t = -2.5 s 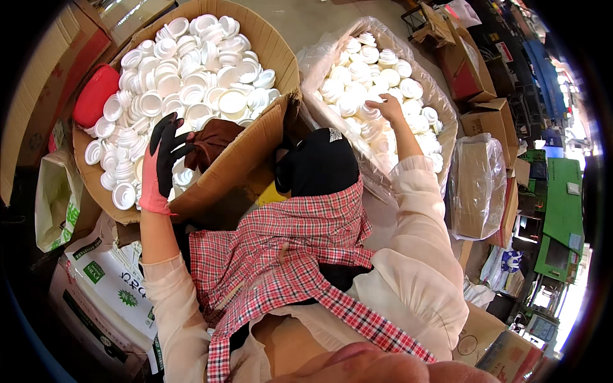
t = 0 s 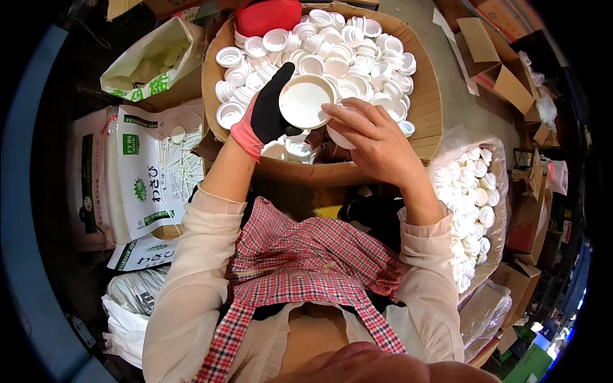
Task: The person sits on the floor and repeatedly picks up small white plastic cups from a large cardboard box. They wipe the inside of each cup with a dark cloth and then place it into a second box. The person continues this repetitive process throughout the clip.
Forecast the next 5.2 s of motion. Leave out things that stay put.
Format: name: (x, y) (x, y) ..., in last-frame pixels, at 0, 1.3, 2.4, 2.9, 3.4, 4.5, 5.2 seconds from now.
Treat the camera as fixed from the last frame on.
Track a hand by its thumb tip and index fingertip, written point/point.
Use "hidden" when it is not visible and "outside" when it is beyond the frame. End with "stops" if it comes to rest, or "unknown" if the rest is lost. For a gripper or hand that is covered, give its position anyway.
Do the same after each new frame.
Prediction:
shallow cream plastic lid: (306, 101) (314, 111) (330, 110) (343, 105) (474, 196) hidden hidden
white ridged plastic cup: (343, 130) (326, 112) (342, 112) (354, 109) (476, 195) hidden hidden
shallow cream plastic lid: (390, 131) (390, 131) (390, 131) (390, 131) (390, 131) (325, 101) (312, 90)
left hand: (309, 102)/(310, 73) (307, 82)/(342, 83) (346, 131)/(345, 86) (337, 124)/(335, 100) (340, 105)/(345, 97) (288, 71)/(328, 82) (320, 99)/(325, 70)
right hand: (357, 144)/(338, 124) (334, 139)/(329, 104) (356, 107)/(355, 78) (375, 80)/(363, 81) (473, 189)/(485, 194) (360, 97)/(365, 68) (355, 110)/(365, 96)

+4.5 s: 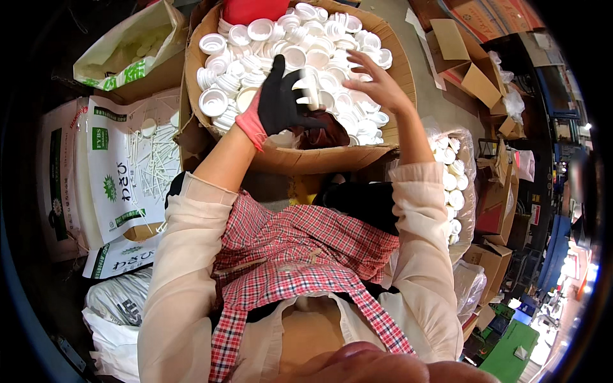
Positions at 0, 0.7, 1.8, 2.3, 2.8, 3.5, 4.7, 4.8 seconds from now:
shallow cream plastic lid: (308, 90) (300, 78) (317, 82) (322, 93) (370, 104) hidden hidden hidden
white ridged plastic cup: hidden (335, 82) (333, 84) (337, 94) (382, 108) hidden hidden hidden
left hand: (277, 59)/(313, 72) (312, 86)/(315, 59) (337, 97)/(331, 57) (344, 110)/(342, 67) (317, 80)/(327, 61) (283, 68)/(292, 59) (261, 60)/(262, 55) (253, 56)/(264, 59)
right hand: (341, 88)/(346, 60) (344, 98)/(353, 85) (324, 105)/(350, 72) (370, 65)/(335, 75) (382, 124)/(393, 101) (443, 170)/(448, 170) (308, 86)/(311, 84) (311, 73)/(315, 72)

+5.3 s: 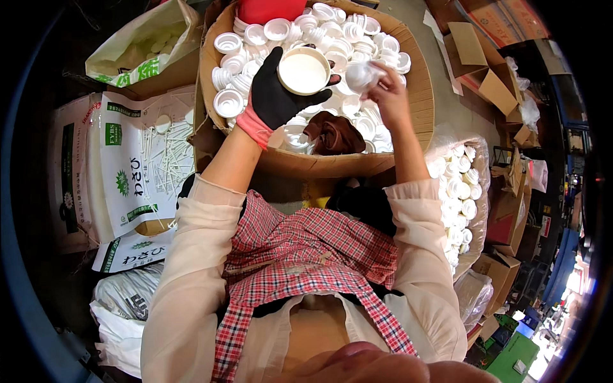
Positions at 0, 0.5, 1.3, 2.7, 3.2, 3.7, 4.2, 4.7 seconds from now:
shallow cream plastic lid: (304, 71) (324, 81) (328, 88) (349, 99) (465, 204) hidden hidden hidden
white ridged plastic cup: (361, 77) (360, 93) (348, 97) (353, 105) (466, 203) hidden hidden hidden
shallow cream plastic lid: (266, 104) (266, 104) (266, 104) (266, 104) (267, 92) (268, 78) (270, 58) (272, 53)
white ridged plastic cup: hidden hidden hidden hidden hidden hidden (312, 96) (339, 65)
left hand: (327, 89)/(320, 57) (342, 106)/(333, 73) (338, 109)/(341, 79) (342, 97)/(344, 81) (298, 80)/(304, 73) (262, 99)/(263, 77) (275, 69)/(276, 46) (300, 80)/(276, 28)
right hand: (368, 89)/(369, 69) (352, 114)/(360, 74) (340, 120)/(359, 79) (364, 109)/(362, 83) (457, 198)/(463, 210) (468, 175)/(472, 175) (320, 105)/(315, 96) (354, 72)/(350, 57)

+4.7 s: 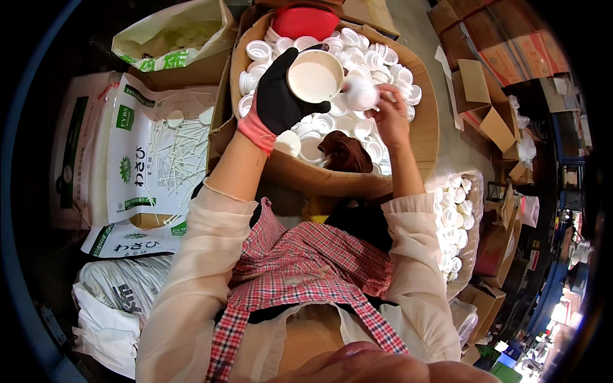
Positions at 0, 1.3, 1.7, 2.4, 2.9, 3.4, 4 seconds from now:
shallow cream plastic lid: (314, 77) (348, 104) (351, 113) (355, 112) (360, 121) (466, 206) hidden
white ridged plastic cup: (360, 94) (387, 123) (363, 118) (365, 116) (370, 123) (468, 206) hidden
left hand: (331, 105)/(318, 53) (324, 67)/(360, 76) (342, 85)/(371, 91) (372, 124)/(373, 95) (358, 136)/(354, 109) (316, 103)/(316, 89) (234, 99)/(230, 85)
right hand: (373, 102)/(371, 88) (379, 146)/(398, 105) (360, 140)/(378, 105) (367, 136)/(382, 102) (393, 104)/(369, 106) (464, 199)/(471, 207) (458, 203)/(465, 202)

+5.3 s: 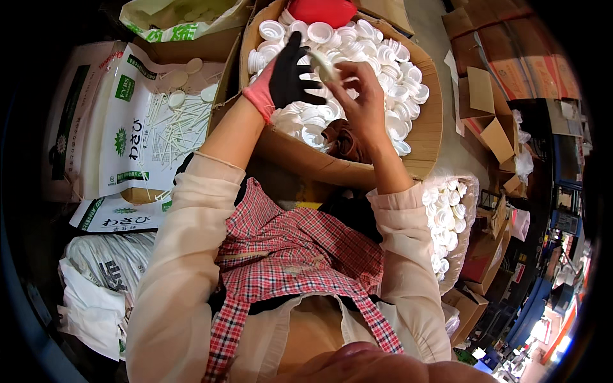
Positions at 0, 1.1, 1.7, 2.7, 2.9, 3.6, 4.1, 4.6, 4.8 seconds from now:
shallow cream plastic lid: (323, 66) (319, 78) (325, 80) (338, 108) (342, 105) (319, 97) (453, 227) hidden hidden
white ridged plastic cup: hidden (379, 122) (367, 140) (362, 115) (365, 111) (368, 116) (458, 227) hidden hidden
left hand: (298, 36)/(314, 49) (323, 39)/(361, 66) (344, 66)/(372, 68) (367, 104)/(373, 89) (377, 117)/(380, 87) (368, 114)/(370, 90) (358, 111)/(361, 107) (321, 46)/(332, 41) (202, 45)/(211, 35)
right hand: (335, 83)/(344, 68) (376, 140)/(380, 112) (368, 160)/(377, 121) (364, 136)/(376, 104) (362, 137)/(382, 100) (380, 121)/(377, 100) (452, 218)/(459, 231) (453, 200)/(454, 199) (412, 179)/(413, 167)

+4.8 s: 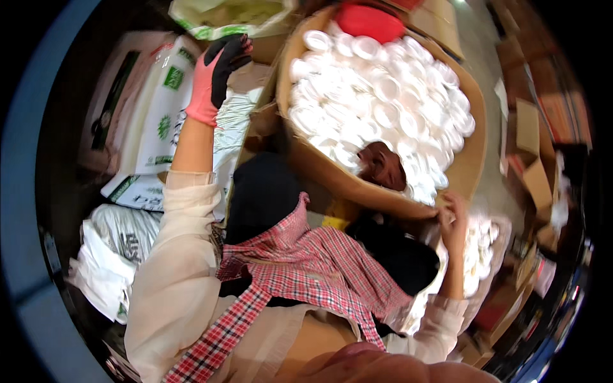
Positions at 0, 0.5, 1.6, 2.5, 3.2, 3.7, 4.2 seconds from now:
dark brown cloth: (382, 166) (383, 166) (386, 173) (383, 166) (376, 164) (392, 166) (405, 170)
shallow cream plastic lid: hidden (226, 95) (343, 116) stops
shallow cream plastic lid: (252, 96) (252, 96) (349, 113) (365, 118) stops
shallow cream plastic lid: (225, 78) (225, 78) (225, 78) hidden (316, 75) (408, 138) (396, 165)
left hand: (232, 50)/(243, 39) (232, 101)/(224, 88) (259, 59)/(248, 43) (254, 70)/(242, 60) (315, 50)/(335, 61) (404, 122)/(411, 146) (409, 150)/(410, 150)
right hand: (442, 209)/(445, 197) (386, 177)/(390, 168) (387, 180)/(394, 169) (385, 177)/(390, 164) (378, 185)/(383, 165) (392, 178)/(399, 163) (419, 163)/(428, 148)

